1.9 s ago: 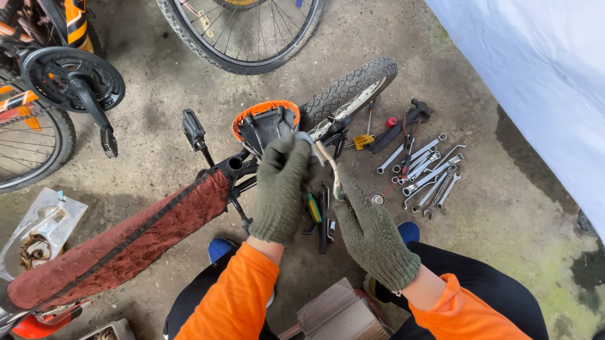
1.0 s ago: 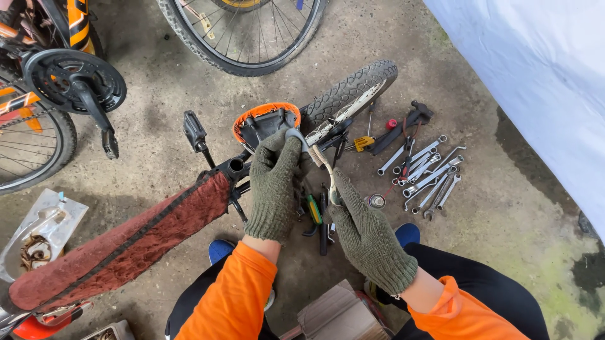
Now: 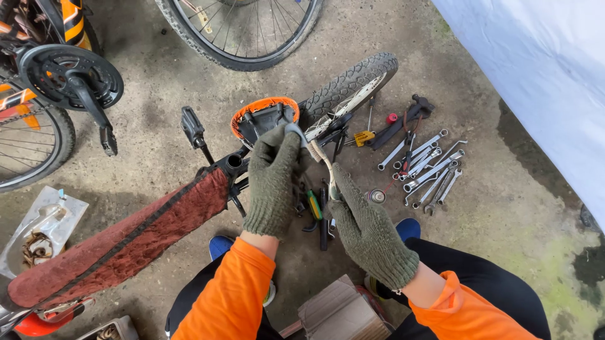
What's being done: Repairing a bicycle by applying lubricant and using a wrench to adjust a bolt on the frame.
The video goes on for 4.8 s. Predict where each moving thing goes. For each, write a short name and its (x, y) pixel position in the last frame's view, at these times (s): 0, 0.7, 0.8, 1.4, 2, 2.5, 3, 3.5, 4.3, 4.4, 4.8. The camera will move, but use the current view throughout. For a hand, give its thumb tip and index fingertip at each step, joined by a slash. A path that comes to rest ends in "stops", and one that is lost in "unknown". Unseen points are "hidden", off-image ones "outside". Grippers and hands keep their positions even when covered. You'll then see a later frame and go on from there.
worn toothbrush: (332, 174) (347, 163) (348, 163) (339, 167) (339, 164) (340, 165) (343, 162) (344, 158) (338, 165) (346, 161) (314, 183)
small grey metal bracket: (297, 133) (331, 151) (330, 149) (318, 143) (325, 147) (324, 142) (331, 146) (330, 143) (317, 137) (328, 141) (301, 139)
left hand: (291, 132)/(286, 134) (328, 146)/(322, 142) (334, 147)/(324, 142) (320, 142)/(313, 134) (320, 143)/(316, 120) (323, 150)/(312, 129) (334, 150)/(325, 124) (333, 149)/(326, 126) (314, 146)/(309, 126) (328, 153)/(327, 131) (299, 140)/(289, 110)
right hand: (337, 199)/(340, 167) (335, 192)/(340, 164) (337, 194)/(342, 165) (336, 199)/(334, 174) (341, 200)/(339, 181) (332, 202)/(344, 158) (333, 194)/(336, 156) (338, 197)/(333, 170) (338, 203)/(330, 171) (336, 195)/(334, 161) (323, 213)/(315, 173)

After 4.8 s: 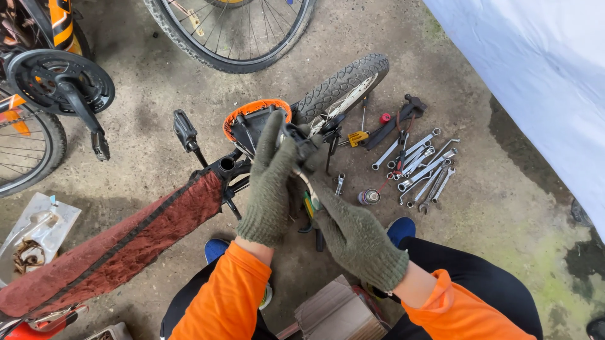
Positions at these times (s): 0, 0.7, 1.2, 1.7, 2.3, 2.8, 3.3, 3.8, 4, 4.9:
worn toothbrush: (308, 185) (331, 172) (327, 170) (323, 171) (321, 169) (329, 170) (335, 160) stops
small grey metal bracket: (294, 142) (318, 152) (313, 145) (312, 147) (309, 148) (302, 139) (310, 145) (324, 153) (312, 144) (321, 152)
left hand: (292, 143)/(282, 112) (308, 148)/(304, 140) (295, 152)/(291, 138) (293, 151)/(290, 137) (301, 149)/(288, 139) (287, 140)/(281, 132) (317, 143)/(307, 128) (323, 148)/(321, 127) (308, 142)/(294, 123) (320, 146)/(315, 126)
right hand: (318, 215)/(309, 175) (327, 212)/(333, 180) (327, 207)/(327, 189) (321, 207)/(325, 189) (310, 203)/(309, 185) (328, 219)/(333, 202) (329, 205)/(324, 187) (339, 182)/(333, 165) (339, 188)/(334, 164) (346, 206)/(335, 187)

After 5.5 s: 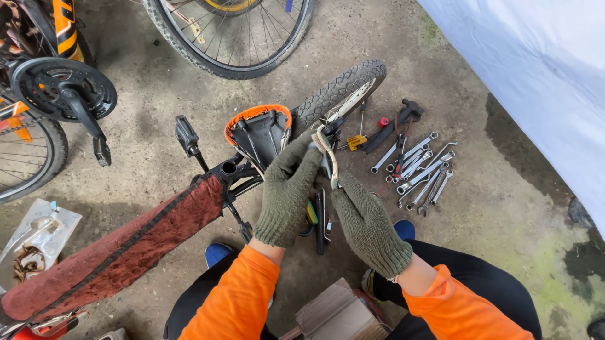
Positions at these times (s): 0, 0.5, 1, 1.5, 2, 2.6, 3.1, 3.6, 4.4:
small grey metal bracket: (321, 154) (321, 155) (318, 154) (320, 153) (319, 153) (302, 142) (316, 145) (316, 145) (309, 141)
left hand: (324, 150)/(319, 132) (319, 148)/(315, 130) (314, 148)/(311, 130) (318, 147)/(316, 130) (311, 149)/(312, 128) (297, 141)/(295, 123) (314, 149)/(311, 124) stops

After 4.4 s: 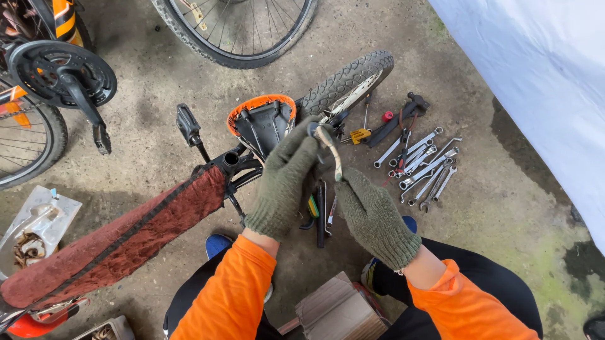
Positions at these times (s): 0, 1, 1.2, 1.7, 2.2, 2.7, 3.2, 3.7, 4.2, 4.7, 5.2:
worn toothbrush: (337, 160) (345, 158) (326, 174) (333, 169) (346, 157) (340, 164) (328, 174) (329, 170) (344, 156) (338, 163) (333, 170)
small grey metal bracket: (316, 135) (332, 150) (306, 132) (315, 136) (333, 151) (328, 147) (310, 136) (311, 135) (332, 151) (327, 146) (312, 142)
left hand: (316, 141)/(317, 120) (327, 146)/(324, 123) (300, 137)/(300, 116) (311, 142)/(312, 120) (327, 150)/(328, 127) (327, 148)/(328, 123) (308, 139)/(307, 118) (308, 140)/(310, 120) (323, 145)/(323, 124) (323, 148)/(324, 127) (301, 140)/(302, 121)
right hand: (338, 204)/(328, 190) (333, 211)/(323, 196) (328, 218)/(318, 202) (326, 213)/(316, 197) (331, 212)/(322, 194) (325, 217)/(317, 197) (322, 226)/(314, 205) (324, 219)/(316, 198) (332, 199)/(327, 181) (335, 209)/(326, 190) (333, 212)/(323, 193)

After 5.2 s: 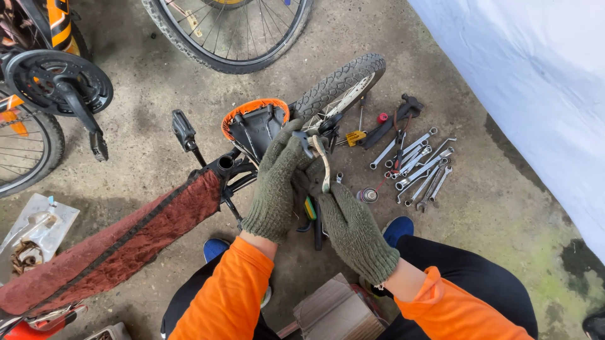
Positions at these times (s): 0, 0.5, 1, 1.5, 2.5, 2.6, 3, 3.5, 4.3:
worn toothbrush: (327, 170) (327, 168) (327, 169) (325, 170) (307, 178) (325, 167) (330, 153) (331, 154) (321, 163)
small grey metal bracket: (305, 143) (316, 146) (314, 148) (301, 141) (289, 143) (292, 136) (297, 142) (302, 139) (288, 135)
left hand: (294, 141)/(295, 122) (299, 146)/(296, 140) (302, 149)/(296, 141) (289, 144)/(286, 133) (280, 133)/(282, 126) (278, 133)/(278, 126) (292, 136)/(286, 114) (312, 142)/(305, 122) (290, 135)/(283, 121)
right hand: (327, 212)/(317, 193) (330, 215)/(318, 196) (332, 216)/(321, 197) (330, 213)/(318, 193) (310, 210)/(307, 199) (321, 198)/(319, 182) (332, 179)/(337, 165) (338, 190)/(335, 172) (324, 186)/(326, 179)

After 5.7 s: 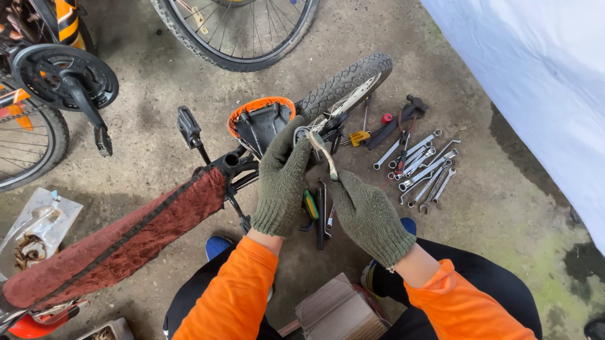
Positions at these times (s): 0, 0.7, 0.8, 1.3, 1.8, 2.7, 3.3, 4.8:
small grey metal bracket: (302, 136) (304, 133) (317, 136) (319, 138) (317, 139) (304, 136) (331, 148) (309, 137)
left hand: (304, 137)/(298, 116) (306, 139)/(303, 119) (317, 148)/(311, 127) (322, 148)/(313, 124) (323, 144)/(310, 121) (306, 140)/(295, 121) (334, 153)/(326, 132) (316, 144)/(305, 124)
right hand: (330, 188)/(332, 177) (340, 197)/(331, 181) (339, 197)/(331, 182) (339, 202)/(330, 185) (336, 207)/(326, 189) (341, 204)/(331, 181) (335, 195)/(330, 171) (324, 193)/(324, 179)

